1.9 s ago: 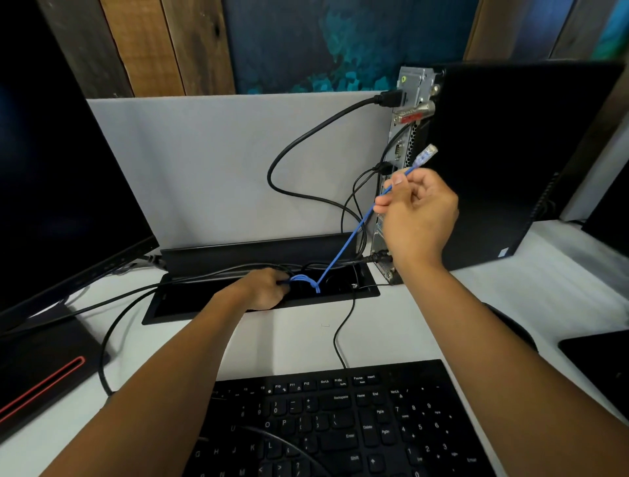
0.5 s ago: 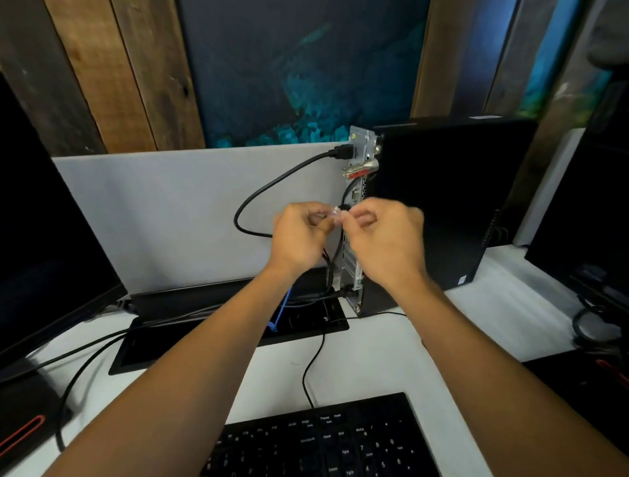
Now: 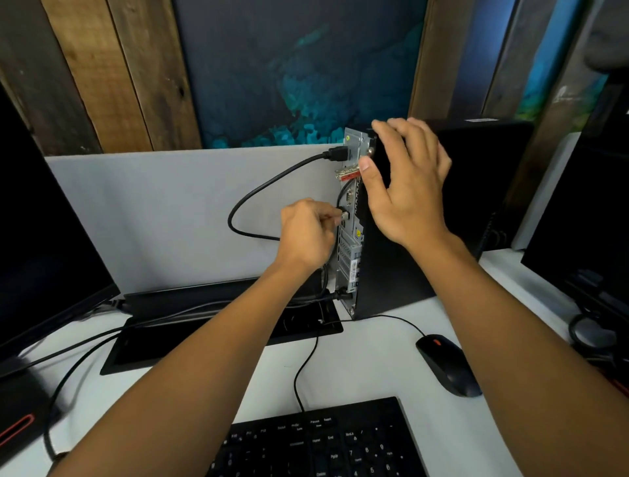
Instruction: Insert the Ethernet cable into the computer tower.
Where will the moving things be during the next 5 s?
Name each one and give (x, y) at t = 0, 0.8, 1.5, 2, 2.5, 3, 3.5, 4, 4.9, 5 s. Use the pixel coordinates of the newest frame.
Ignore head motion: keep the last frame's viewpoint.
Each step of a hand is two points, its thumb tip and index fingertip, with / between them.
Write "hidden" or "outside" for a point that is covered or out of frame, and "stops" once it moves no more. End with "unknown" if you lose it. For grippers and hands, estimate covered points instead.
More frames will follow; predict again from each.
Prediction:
blue Ethernet cable: (276, 312) (272, 329) (277, 308) (280, 293) (332, 227) (343, 216) (272, 327) (272, 329) (298, 267) (295, 270)
left hand: (330, 216)/(338, 212) (332, 216)/(339, 214) (326, 214)/(338, 214) (321, 219)/(340, 213) (330, 227)/(337, 221) (332, 217)/(337, 217) (327, 214)/(337, 220) (332, 213)/(340, 219) (239, 324)/(244, 326) (241, 322)/(245, 326)
right hand: (369, 157)/(378, 125) (367, 159)/(377, 127) (363, 160)/(375, 128) (363, 161)/(376, 128) (366, 160)/(376, 127) (363, 161)/(376, 126) (365, 161)/(377, 127) (364, 161)/(375, 127) (283, 318)/(294, 333) (274, 319)/(287, 329)

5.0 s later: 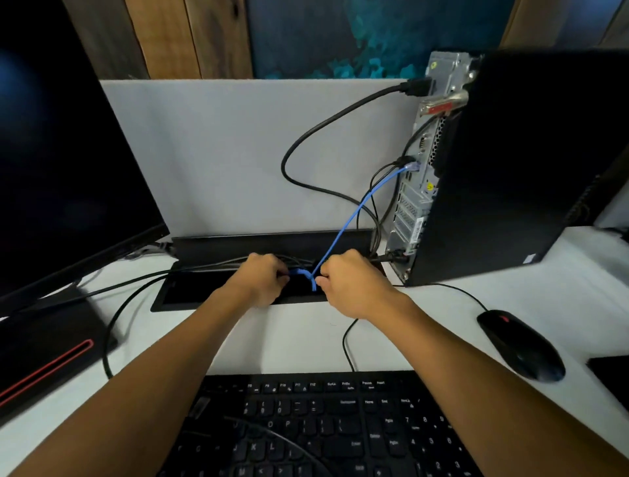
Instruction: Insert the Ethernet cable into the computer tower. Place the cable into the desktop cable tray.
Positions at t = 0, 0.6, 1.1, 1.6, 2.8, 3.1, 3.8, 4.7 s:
black video cable with adapter: (202, 408) (202, 408) (202, 408) (202, 408) (384, 222) (384, 216) (313, 265) (276, 272)
left hand: (283, 276)/(286, 281) (269, 286)/(275, 294) (301, 281)/(304, 292) (252, 298)/(261, 303) (222, 303)/(220, 330) (286, 313)/(292, 338) (157, 271)/(224, 266) (391, 98)/(407, 111)
right hand: (320, 275)/(334, 286) (319, 284)/(322, 284) (311, 283)/(324, 288) (315, 283)/(320, 295) (443, 274)/(433, 271) (425, 284)/(408, 283) (414, 217)/(406, 219) (383, 131)/(394, 102)

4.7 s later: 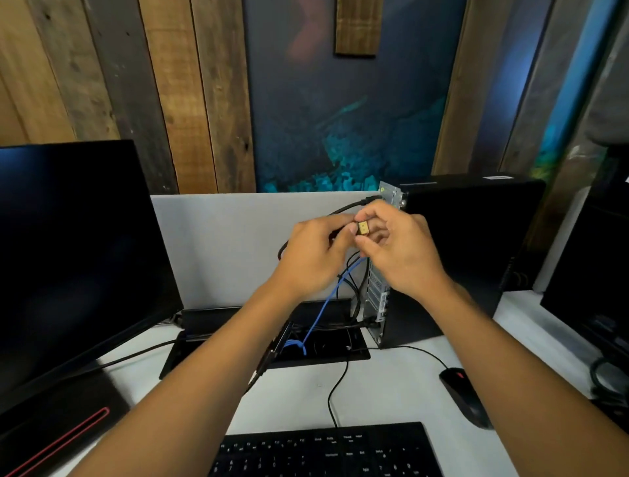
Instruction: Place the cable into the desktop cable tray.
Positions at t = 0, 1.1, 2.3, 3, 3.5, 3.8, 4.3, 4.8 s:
black video cable with adapter: (277, 342) (318, 301) (323, 295) (298, 274) (297, 274) (317, 276) (321, 284) (320, 283)
left hand: (353, 223)/(364, 229) (368, 202)/(367, 191) (354, 237)/(363, 208) (201, 341)/(190, 352) (250, 356)/(240, 365) (261, 350)/(245, 365) (254, 348)/(247, 355) (269, 346)/(264, 329)
right hand: (350, 240)/(356, 223) (414, 192)/(404, 181) (399, 245)/(402, 224) (274, 305)/(276, 308) (286, 265)/(294, 268) (300, 283)/(311, 271) (301, 331)/(304, 341) (285, 325)/(312, 351)

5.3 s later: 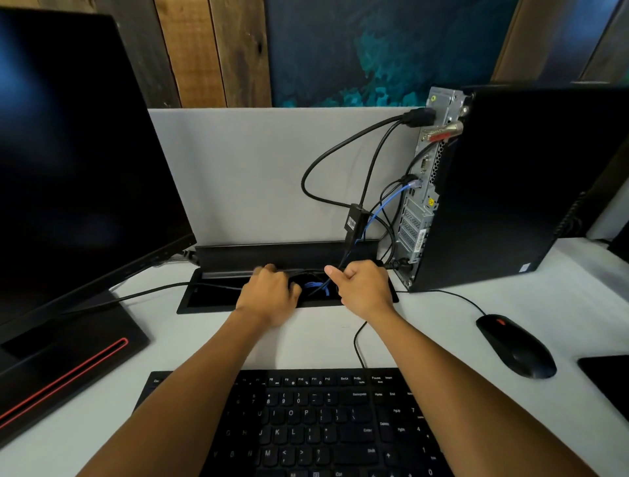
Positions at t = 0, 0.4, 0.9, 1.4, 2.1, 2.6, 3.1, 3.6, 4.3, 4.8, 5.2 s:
thick black display cable: (303, 183) (303, 183) (310, 176) (313, 185) (303, 191) (299, 184) (303, 185) (307, 198) (326, 210) (336, 213) (333, 218)
left hand: (292, 283)/(284, 290) (287, 289)/(279, 300) (313, 171)/(321, 188) (319, 180)/(319, 193) (283, 280)/(288, 282) (265, 294)/(260, 296) (272, 283)/(272, 288) (293, 262)/(297, 255) (326, 217)/(327, 229) (325, 233)/(334, 242) (330, 234)/(337, 246)
right hand: (326, 265)/(350, 292) (327, 282)/(338, 295) (383, 283)/(387, 293) (382, 280)/(380, 285) (373, 280)/(372, 290) (361, 279)/(366, 285) (342, 292)/(343, 288) (340, 289)/(341, 298) (340, 288)/(348, 288) (336, 287)/(342, 278) (334, 289)/(341, 281)

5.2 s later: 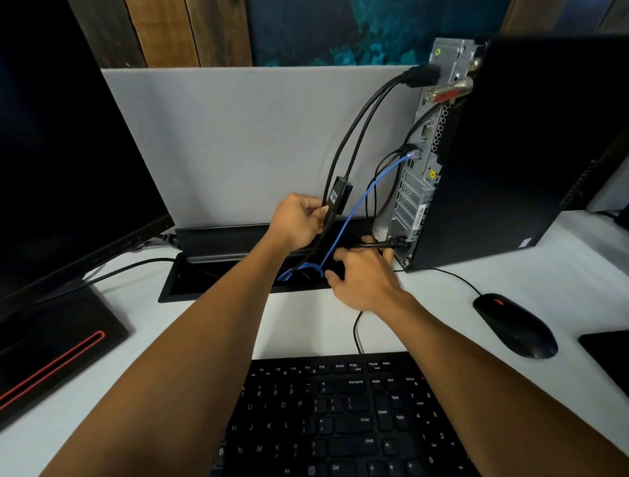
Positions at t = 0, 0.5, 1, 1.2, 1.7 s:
black keyboard: (297, 413) (297, 413) (292, 401) (293, 391) (288, 380)
left hand: (322, 213)/(330, 225) (308, 287)/(314, 288) (335, 359)/(321, 356) (335, 349)/(321, 347) (318, 329)/(314, 323)
right hand: (328, 271)/(334, 262) (325, 288)/(332, 296) (355, 373)/(357, 339) (353, 365)/(356, 335) (379, 306)/(388, 296)

